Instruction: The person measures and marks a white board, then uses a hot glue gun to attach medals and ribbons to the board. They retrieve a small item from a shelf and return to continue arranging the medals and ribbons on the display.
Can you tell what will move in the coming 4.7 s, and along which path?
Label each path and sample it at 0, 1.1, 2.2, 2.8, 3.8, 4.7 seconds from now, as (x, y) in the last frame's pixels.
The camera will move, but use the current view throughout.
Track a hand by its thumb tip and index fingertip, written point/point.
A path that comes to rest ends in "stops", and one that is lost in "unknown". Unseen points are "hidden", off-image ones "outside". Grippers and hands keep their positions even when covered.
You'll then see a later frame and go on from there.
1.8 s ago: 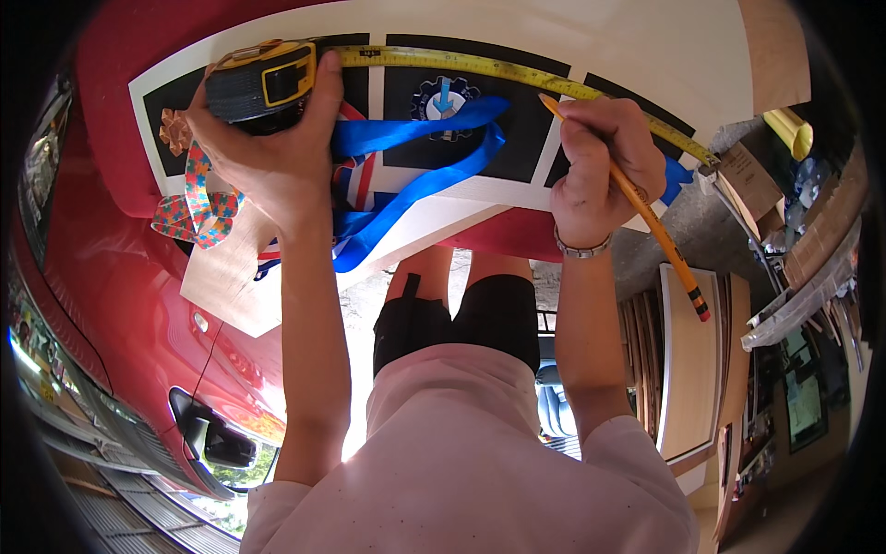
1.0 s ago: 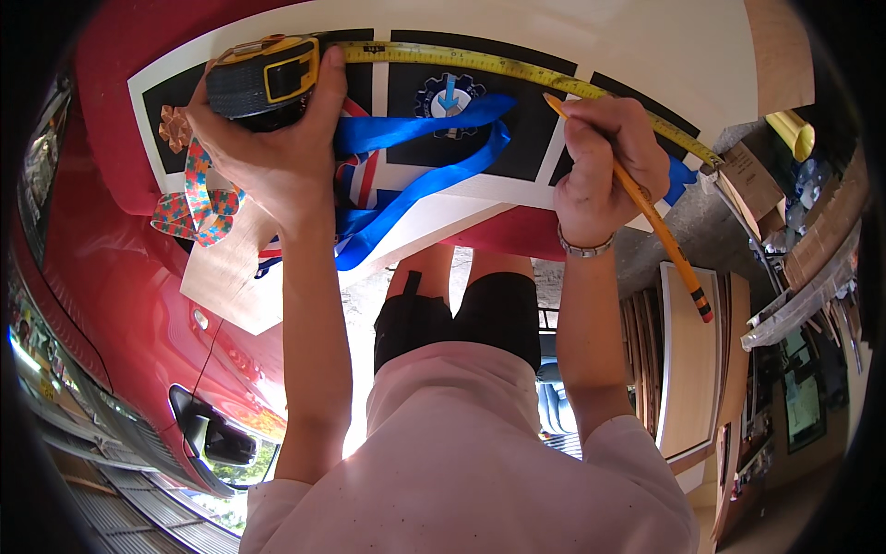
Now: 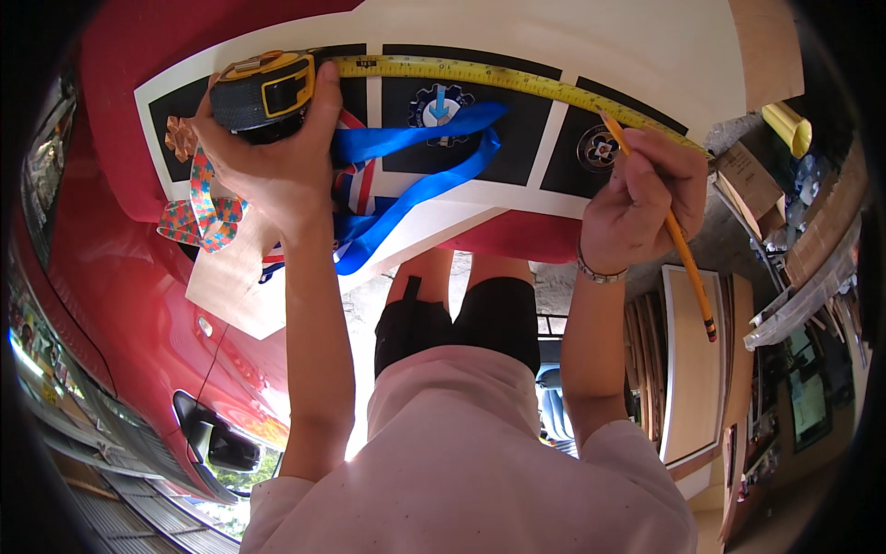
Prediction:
yellow and black tape measure: (264, 94) (273, 156) (272, 156) (272, 155) (274, 156) (231, 263)
orange pencil: (667, 219) (609, 250) (595, 256) (590, 249) (590, 247) (695, 302)
left hand: (341, 69)/(234, 75) (336, 128)/(241, 141) (342, 128)/(239, 144) (339, 129)/(237, 143) (341, 128)/(240, 142) (274, 231)/(194, 245)
right hand: (637, 156)/(639, 139) (581, 179)/(582, 172) (550, 195)/(545, 185) (538, 187)/(533, 174) (539, 182)/(534, 174) (668, 258)/(680, 256)

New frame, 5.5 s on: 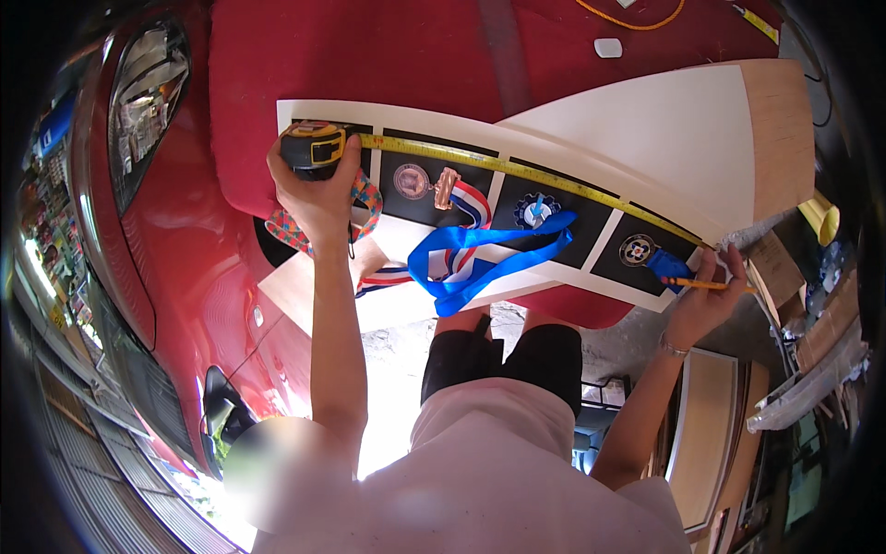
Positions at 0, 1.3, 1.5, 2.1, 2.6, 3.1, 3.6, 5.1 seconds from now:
yellow and black tape measure: (313, 148) (200, 229) (211, 238) (212, 241) (217, 228) (231, 191) (208, 117) (248, 102)
orange pencil: (706, 285) (548, 285) (651, 262) (453, 298) (392, 105) (735, 343) (524, 215) (489, 198)
round bronze medal with red, white and blue ribbon: (444, 188) (444, 188) (444, 188) (478, 187) (453, 181) (468, 181) (468, 181) (455, 183)
gear-shaped medal with long blue ribbon: (540, 219) (495, 263) (548, 238) (481, 238) stops
left hand: (357, 136)/(298, 131) (205, 214)/(210, 213) (217, 223)/(222, 220) (218, 227)/(226, 225) (223, 214)/(233, 211) (249, 175)/(231, 181) (226, 98)/(217, 112) (458, 205)/(454, 174)
right hand: (705, 250)/(716, 246) (531, 284)/(515, 253) (640, 265)/(631, 219) (451, 298)/(440, 292) (333, 74)/(359, 59) (762, 300)/(759, 265) (499, 198)/(467, 167) (464, 175)/(460, 174)

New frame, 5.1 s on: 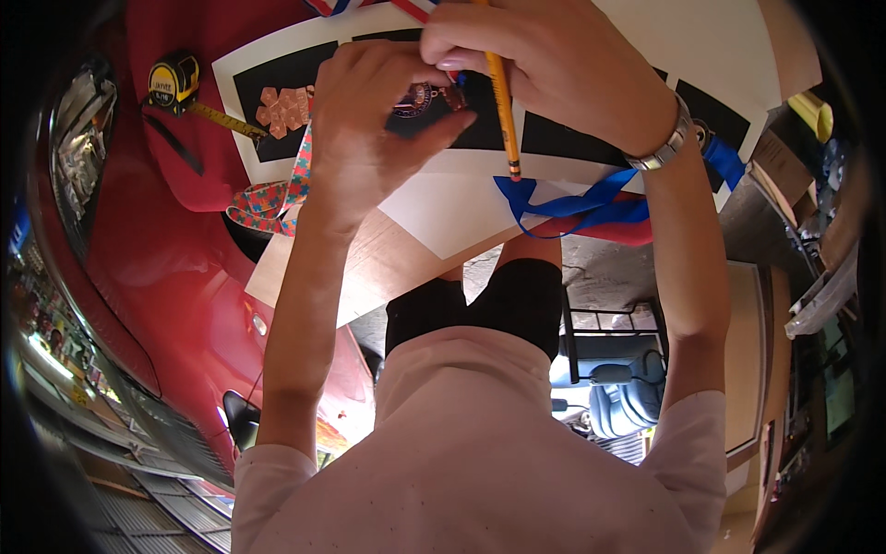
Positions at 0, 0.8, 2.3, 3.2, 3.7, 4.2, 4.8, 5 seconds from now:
orange pencil: (501, 90) outside stops
round bronze medal with red, white and blue ribbon: (446, 94) (417, 85) (416, 86) (399, 94) (374, 99) (398, 103) (383, 128) (377, 139)
left hand: (457, 119)/(445, 74) (429, 125)/(421, 49) (435, 126)/(430, 54) (423, 128)/(410, 68) (383, 95)/(372, 84) (445, 122)/(408, 113) (402, 133)/(365, 102) (395, 141)/(359, 113)
right hand: (461, 66)/(456, 62) (476, 127)/(481, 97) (463, 76)/(467, 60) (552, 82)/(559, 69) (625, 157)/(621, 163) (722, 275)/(729, 269) unknown

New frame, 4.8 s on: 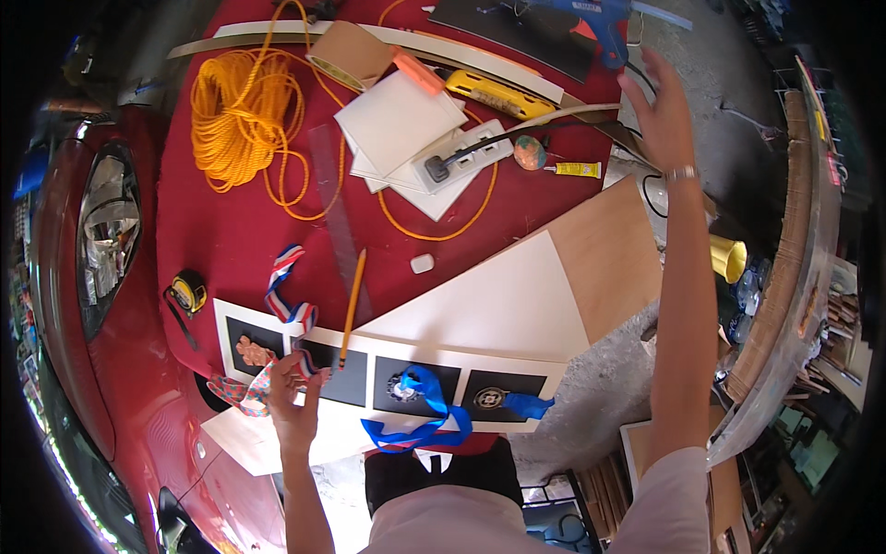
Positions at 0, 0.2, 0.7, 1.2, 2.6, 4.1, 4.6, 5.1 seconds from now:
round bronze medal with red, white and blue ribbon: (309, 366) (305, 369) (306, 369) (310, 369) (329, 365) stops
blue hot glue gun: (598, 17) (598, 17) (591, 9) outside (397, 402) (400, 385) (386, 387) (380, 391)
left hand: (317, 377)/(298, 355) (313, 380)/(295, 359) (317, 380)/(292, 355) (316, 377)/(294, 367) (318, 358)/(306, 341) stops
right hand: (623, 73)/(643, 52) (607, 59)/(616, 36) (597, 47)/(610, 33) (592, 15)/(600, 7) (439, 417)/(444, 395) (458, 384)/(443, 365) (449, 387)/(436, 368) (436, 393)/(450, 370)

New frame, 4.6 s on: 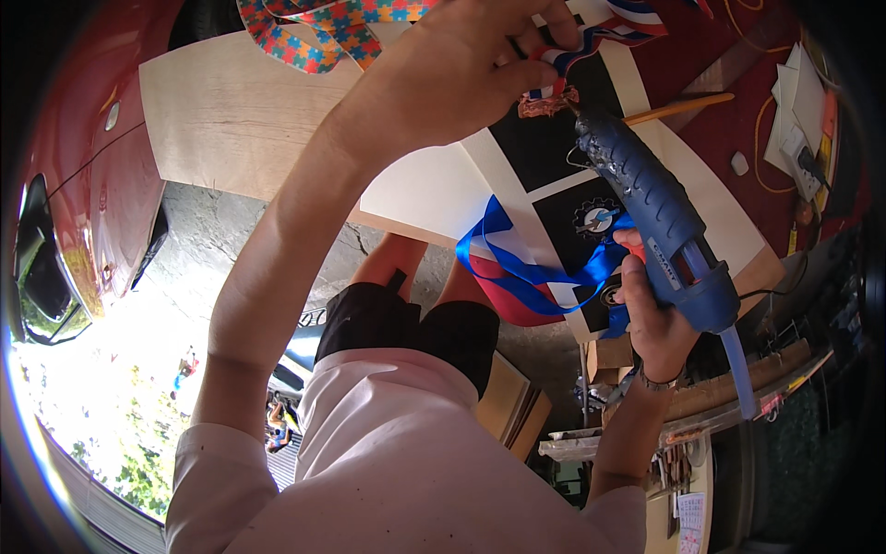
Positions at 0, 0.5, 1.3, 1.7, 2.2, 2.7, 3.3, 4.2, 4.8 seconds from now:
round bronze medal with red, white and blue ribbon: (547, 102) (548, 103) (526, 85) (516, 87) (545, 130) (559, 131) (564, 132) (550, 127) (554, 126)
blue hot glue gun: (659, 229) (663, 231) hidden (851, 209) (858, 227) stops
left hand: (546, 72)/(563, 44) (544, 75)/(561, 47) (497, 109)/(499, 70) (489, 131)/(478, 84) (525, 170)/(543, 175) (557, 222)/(582, 213) (541, 170)/(543, 144) (513, 102)/(537, 72) (512, 103)/(535, 66)
right hand: (630, 263)/(638, 234) (623, 260)/(647, 250) (841, 346)/(849, 341) (839, 210)/(839, 207) (797, 263)/(780, 256) (611, 184)/(604, 183) (642, 293)/(606, 298) (598, 282)/(616, 290) (543, 165)/(590, 147)

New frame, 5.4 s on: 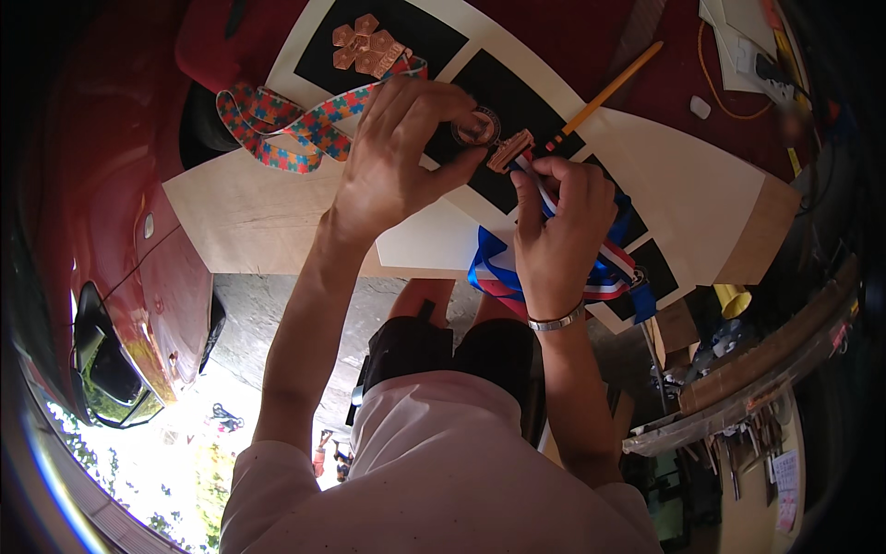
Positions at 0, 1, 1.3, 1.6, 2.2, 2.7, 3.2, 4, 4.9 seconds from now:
round bronze medal with red, white and blue ribbon: (509, 150) (510, 169) (500, 209) (483, 278) outside outside outside (723, 496) (838, 355)
left hand: (469, 147)/(466, 116) (464, 165)/(446, 151) (458, 210)/(432, 216) (447, 261)/(414, 258) outside outside outside/(706, 535) (724, 489)/(731, 472) (841, 354)/(840, 335)
right hand: (517, 175)/(538, 164) (530, 192)/(550, 190) (513, 228)/(540, 223) (511, 313)/(531, 298) outside unknown

